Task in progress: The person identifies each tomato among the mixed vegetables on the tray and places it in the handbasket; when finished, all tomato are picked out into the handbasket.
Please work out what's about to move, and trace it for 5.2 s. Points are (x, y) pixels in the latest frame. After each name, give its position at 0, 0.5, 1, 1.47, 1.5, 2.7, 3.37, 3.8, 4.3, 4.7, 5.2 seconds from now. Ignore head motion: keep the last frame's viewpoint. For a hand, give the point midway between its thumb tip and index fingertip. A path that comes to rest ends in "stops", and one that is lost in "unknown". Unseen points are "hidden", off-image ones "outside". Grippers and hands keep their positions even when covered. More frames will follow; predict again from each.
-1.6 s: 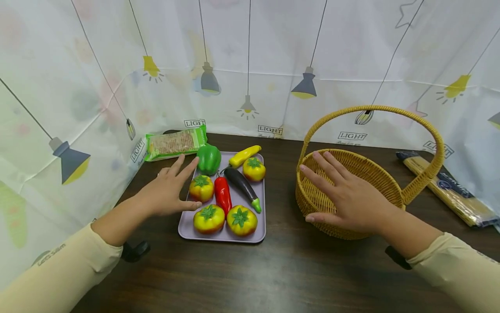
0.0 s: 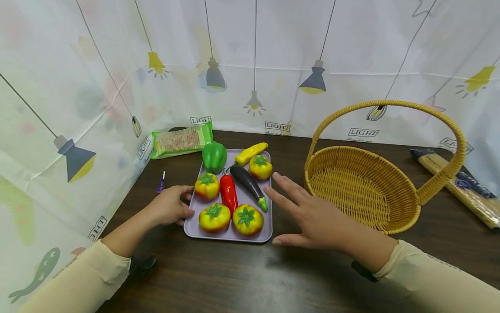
large yellow-red tomato: (248, 220) (248, 220) (248, 220) (247, 219) (247, 219) (255, 210) (278, 191) (297, 180) (312, 174) (324, 167) (333, 159)
right hand: (277, 212) (267, 210) (257, 211) (254, 215) (254, 215) (260, 208) (283, 191) (301, 180) (317, 173) (328, 166) (336, 157)

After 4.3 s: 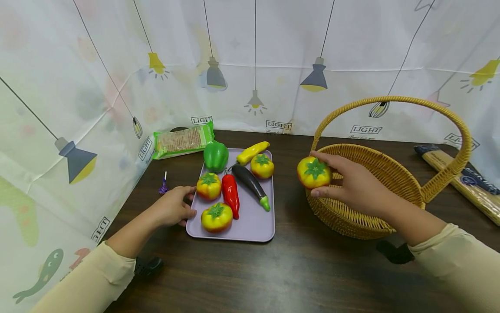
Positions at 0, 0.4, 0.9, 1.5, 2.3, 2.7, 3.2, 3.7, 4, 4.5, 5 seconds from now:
large yellow-red tomato: (314, 172) (326, 165) (335, 157) (335, 151) (340, 159) (340, 164) (339, 167) (345, 169) stops
right hand: (319, 172) (331, 165) (339, 155) (338, 148) (344, 157) (343, 162) (342, 163) (343, 158) (340, 154) (339, 155) (333, 160)

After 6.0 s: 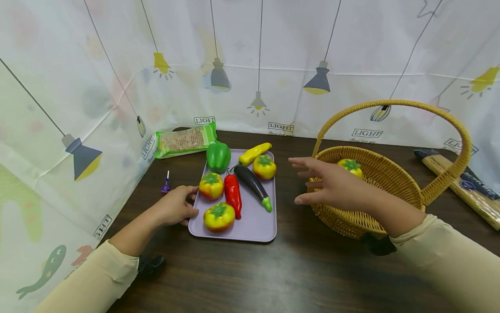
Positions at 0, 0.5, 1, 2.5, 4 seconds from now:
right hand: (299, 178) (281, 186) (263, 195) (233, 209) (226, 215)

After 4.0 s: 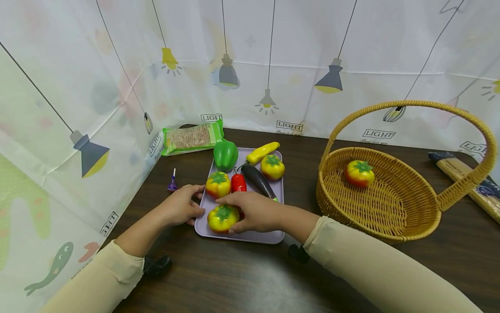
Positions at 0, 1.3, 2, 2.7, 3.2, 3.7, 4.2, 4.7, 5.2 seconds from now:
large yellow-red tomato: (223, 218) (256, 193) (293, 181) (325, 175) (336, 172) (340, 172) (341, 170) (342, 171) (339, 175)
right hand: (233, 215) (266, 192) (303, 180) (334, 175) (346, 172) (351, 173) (350, 169) (350, 171) (346, 175)

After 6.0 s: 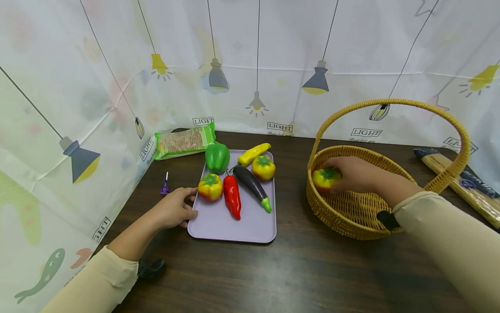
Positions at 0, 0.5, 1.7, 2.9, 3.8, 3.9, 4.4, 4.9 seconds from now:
right hand: (331, 179) (331, 178) (307, 174) (280, 164) (272, 164) stops

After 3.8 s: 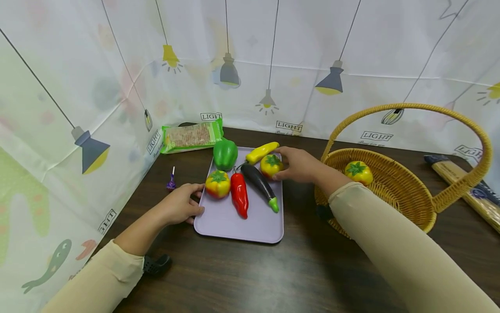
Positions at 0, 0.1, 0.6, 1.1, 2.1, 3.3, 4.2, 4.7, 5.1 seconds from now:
small yellow-red tomato: (272, 166) (271, 166) (272, 165) (271, 166) (283, 168) (330, 168) (364, 154) (373, 153) (379, 157)
right hand: (282, 164) (281, 164) (279, 164) (279, 165) (291, 168) (338, 169) (370, 152) (378, 153) (384, 153)

